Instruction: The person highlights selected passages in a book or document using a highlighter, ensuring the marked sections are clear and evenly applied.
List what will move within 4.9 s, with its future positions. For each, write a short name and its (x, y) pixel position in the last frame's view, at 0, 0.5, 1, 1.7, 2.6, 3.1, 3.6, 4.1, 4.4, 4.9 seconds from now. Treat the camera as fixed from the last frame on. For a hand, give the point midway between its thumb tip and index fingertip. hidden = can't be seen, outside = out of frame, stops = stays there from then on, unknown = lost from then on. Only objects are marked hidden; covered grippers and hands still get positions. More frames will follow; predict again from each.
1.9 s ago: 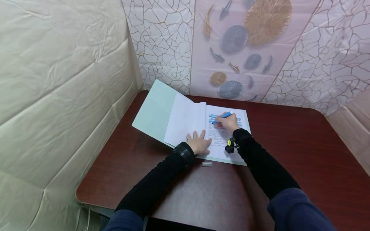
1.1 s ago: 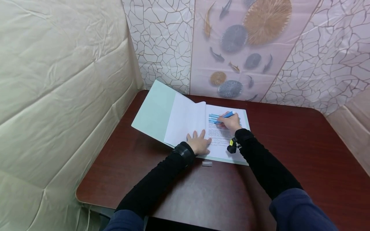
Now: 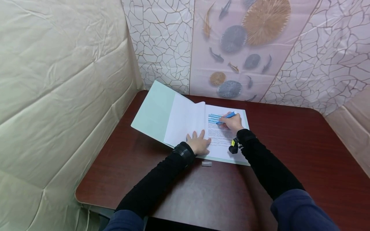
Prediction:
blue highlighter pen: (227, 117) (228, 118) (229, 118) (230, 118) (231, 118) (232, 118) (233, 118) stops
right hand: (225, 119) (225, 119) (227, 119) (228, 119) (229, 119) (230, 119) (231, 120) stops

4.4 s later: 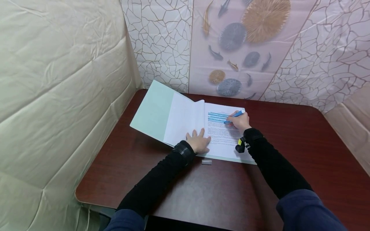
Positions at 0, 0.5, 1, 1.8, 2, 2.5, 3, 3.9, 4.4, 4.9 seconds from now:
blue highlighter pen: (235, 116) (235, 116) (237, 116) (238, 117) (239, 117) (240, 117) (241, 118) (243, 118) stops
right hand: (232, 118) (233, 118) (234, 118) (235, 119) (236, 119) (237, 118) (238, 119) (240, 119) stops

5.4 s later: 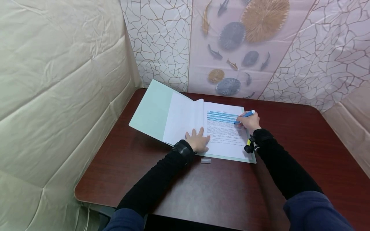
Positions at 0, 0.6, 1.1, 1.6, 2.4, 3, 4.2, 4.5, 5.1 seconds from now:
blue highlighter pen: (245, 117) (246, 117) (246, 117) (246, 117) (247, 117) (249, 118) (247, 114) (236, 113) (223, 116)
right hand: (242, 118) (242, 119) (243, 119) (243, 119) (244, 119) (246, 119) (242, 112) (230, 111) (219, 114)

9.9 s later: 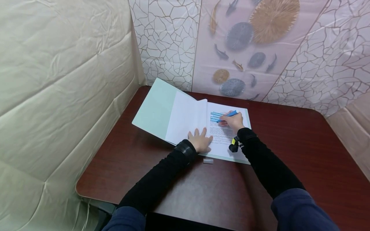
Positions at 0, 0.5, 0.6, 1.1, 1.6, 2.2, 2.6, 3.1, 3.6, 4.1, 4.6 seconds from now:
blue highlighter pen: (228, 116) (229, 116) (229, 116) (230, 117) (231, 116) (232, 117) (232, 117) (233, 117) (234, 117) stops
right hand: (226, 117) (226, 117) (226, 117) (227, 117) (228, 117) (229, 117) (229, 117) (230, 117) (231, 118) stops

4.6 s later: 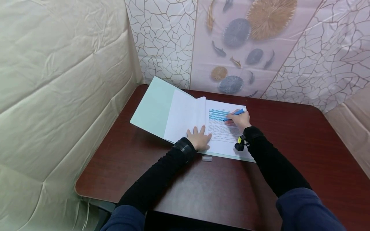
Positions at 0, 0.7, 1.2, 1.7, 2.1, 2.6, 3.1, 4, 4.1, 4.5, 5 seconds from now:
blue highlighter pen: (235, 115) (237, 115) (237, 115) (238, 115) (239, 116) (240, 116) (242, 115) (243, 116) stops
right hand: (232, 115) (234, 115) (235, 116) (236, 116) (236, 116) (237, 116) (238, 116) (240, 116) stops

